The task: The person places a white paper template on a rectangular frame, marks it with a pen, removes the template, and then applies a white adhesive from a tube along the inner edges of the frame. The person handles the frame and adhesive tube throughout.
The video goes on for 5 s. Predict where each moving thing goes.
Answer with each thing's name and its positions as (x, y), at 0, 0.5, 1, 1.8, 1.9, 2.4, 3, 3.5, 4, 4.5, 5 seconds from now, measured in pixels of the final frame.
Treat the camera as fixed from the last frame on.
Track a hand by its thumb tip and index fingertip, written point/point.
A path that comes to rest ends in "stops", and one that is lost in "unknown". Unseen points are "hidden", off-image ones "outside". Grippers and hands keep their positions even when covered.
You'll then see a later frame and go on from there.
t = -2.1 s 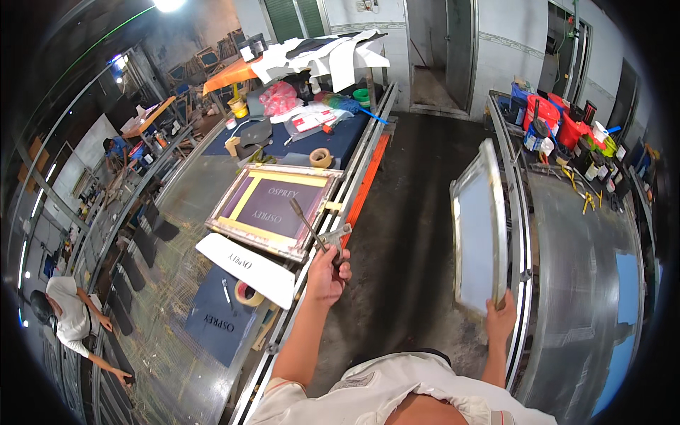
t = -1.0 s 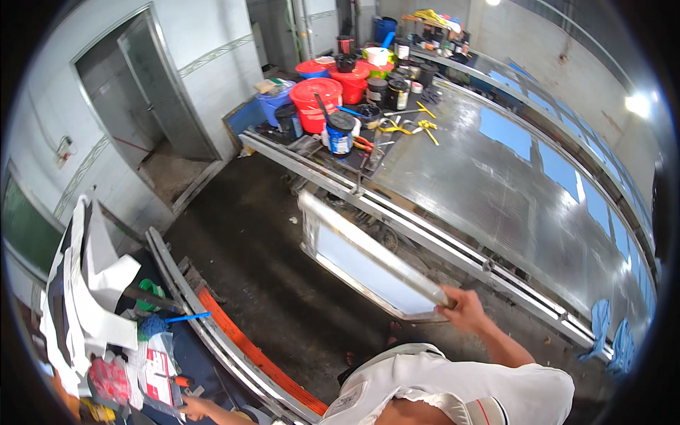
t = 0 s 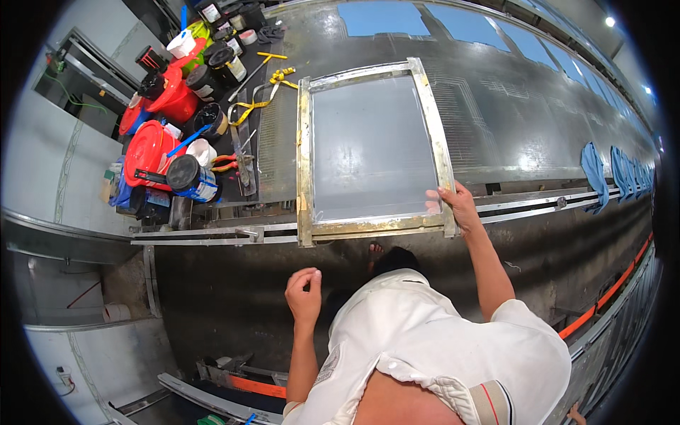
rectangular mesh screen frame: (372, 149) (325, 71) (382, 132) (374, 155) (373, 154) (380, 149) (367, 154) stops
small white glue bottle: hidden hidden hidden hidden hidden hidden (174, 215) (241, 256) (266, 268) (279, 258) (307, 259)
small white nozzle cap: hidden hidden hidden hidden hidden hidden hidden (230, 259) (248, 261) (245, 250) (235, 190)
left hand: (321, 272)/(315, 262) (355, 144)/(335, 101) (341, 256)/(339, 260) (313, 182)/(310, 183) (302, 190)/(297, 187) (190, 213)/(189, 210) (182, 216)/(176, 211) (228, 263)/(217, 250) (248, 262)/(235, 264) (247, 264)/(248, 247) (232, 193)/(233, 189)
right hand: (440, 187)/(437, 182) (480, 130)/(462, 103) (457, 149)/(441, 156) (439, 165)/(431, 173) (438, 169)/(438, 176) (439, 167)/(443, 164) (288, 238)/(287, 228) (247, 272)/(239, 245) (261, 279)/(265, 262) (262, 268)/(274, 250) (290, 264)/(304, 251)

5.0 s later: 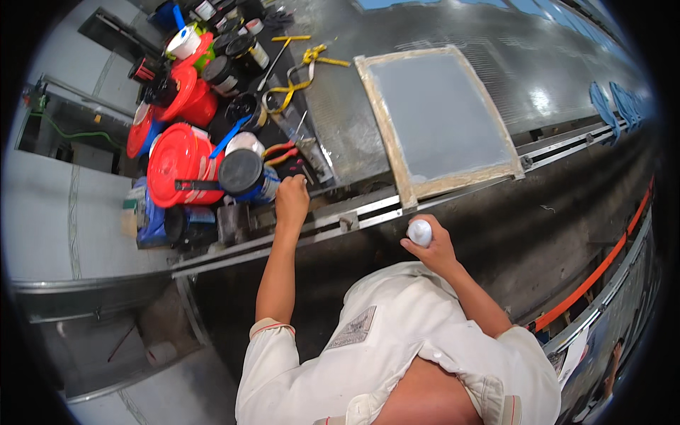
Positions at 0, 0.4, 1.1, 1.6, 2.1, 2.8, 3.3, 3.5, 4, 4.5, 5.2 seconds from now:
rectangular mesh screen frame: (438, 119) (438, 119) (429, 118) (385, 68) outside (425, 21) (403, 33) (406, 35) (417, 34) stops
small white glue bottle: (420, 232) (527, 230) (558, 160) (548, 128) (546, 114) (481, 95) (463, 89) (461, 86) (460, 78) (456, 73) (456, 73)
left hand: (303, 183)/(302, 179) (381, 184)/(376, 175) (492, 141)/(481, 103) (436, 51)/(421, 48) (394, 33)/(375, 24) (432, 15)/(413, 4) (412, 3)/(399, 10) (413, 1)/(401, 9) outside stops
right hand: (402, 243)/(413, 224) (511, 225)/(523, 220) (551, 163)/(554, 151) (544, 132)/(547, 121) (543, 121)/(544, 107) (488, 108)/(480, 84) (471, 99)/(459, 79) (471, 98)/(461, 79) (470, 84)/(464, 70) (467, 76)/(461, 65) (467, 81)/(461, 65)

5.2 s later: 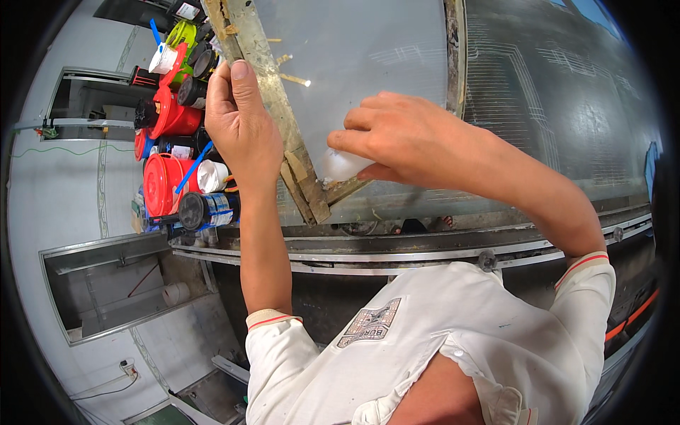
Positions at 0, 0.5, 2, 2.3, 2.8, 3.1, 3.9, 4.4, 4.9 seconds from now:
rectangular mesh screen frame: (351, 58) (357, 58) (361, 32) outside outside outside outside stops
small white glue bottle: (343, 164) (336, 169) (526, 123) outside outside outside outside outside outside
left hand: (238, 59)/(255, 66) (242, 58)/(259, 64) (236, 77)/(244, 62) (254, 45)/(262, 39) (277, 33)/(273, 24) (284, 27)/(277, 20) (280, 26)/(273, 21) (276, 25)/(275, 26) (276, 24)/(276, 27)
right hand: (368, 169)/(357, 147) (363, 173)/(353, 155) (519, 136)/(524, 116) (508, 2)/outside outside outside outside outside outside

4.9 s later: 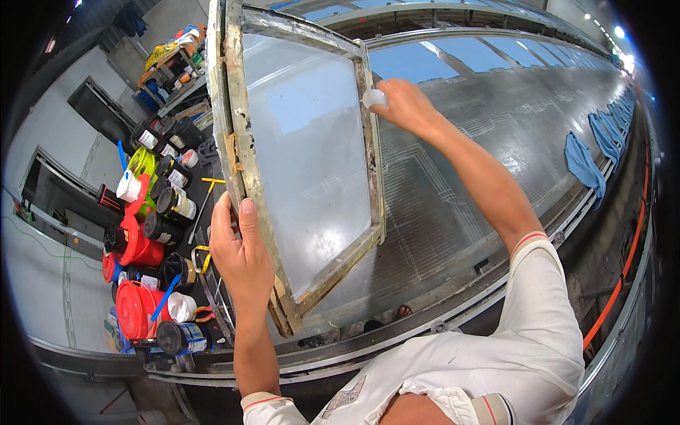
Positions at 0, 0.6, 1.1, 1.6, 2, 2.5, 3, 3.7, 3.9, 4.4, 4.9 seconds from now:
small white glue bottle: (374, 99) (384, 111) (398, 158) (399, 179) (402, 187) (397, 176) (391, 170) (396, 177) (399, 190) (445, 237) (441, 238)
left hand: (244, 200)/(240, 195) (243, 201)/(242, 197) (241, 204)/(238, 198) (243, 206)/(242, 197) (242, 212)/(243, 199) (250, 205)/(247, 194) (250, 203)/(249, 197) (245, 207)/(244, 198) (241, 211)/(240, 200) (227, 219)/(224, 205) unknown
right hand: (376, 107)/(384, 97) (381, 121)/(392, 112) (393, 163)/(397, 156) (394, 185)/(398, 176) (397, 192)/(402, 182) (389, 183)/(402, 170) (386, 178)/(397, 165) (389, 185)/(401, 174) (396, 199)/(399, 189) (434, 246)/(443, 231) (432, 248)/(440, 232)

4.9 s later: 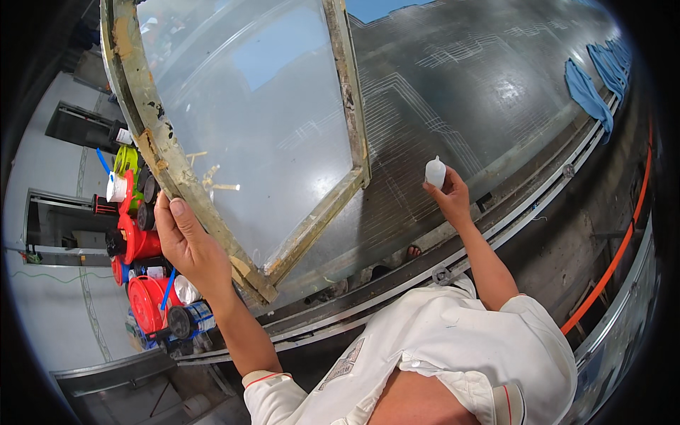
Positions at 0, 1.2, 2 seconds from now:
small white glue bottle: (435, 173) (448, 171) (449, 172)
right hand: (425, 185)/(434, 166) (438, 184)/(450, 160) (445, 197)/(456, 150)

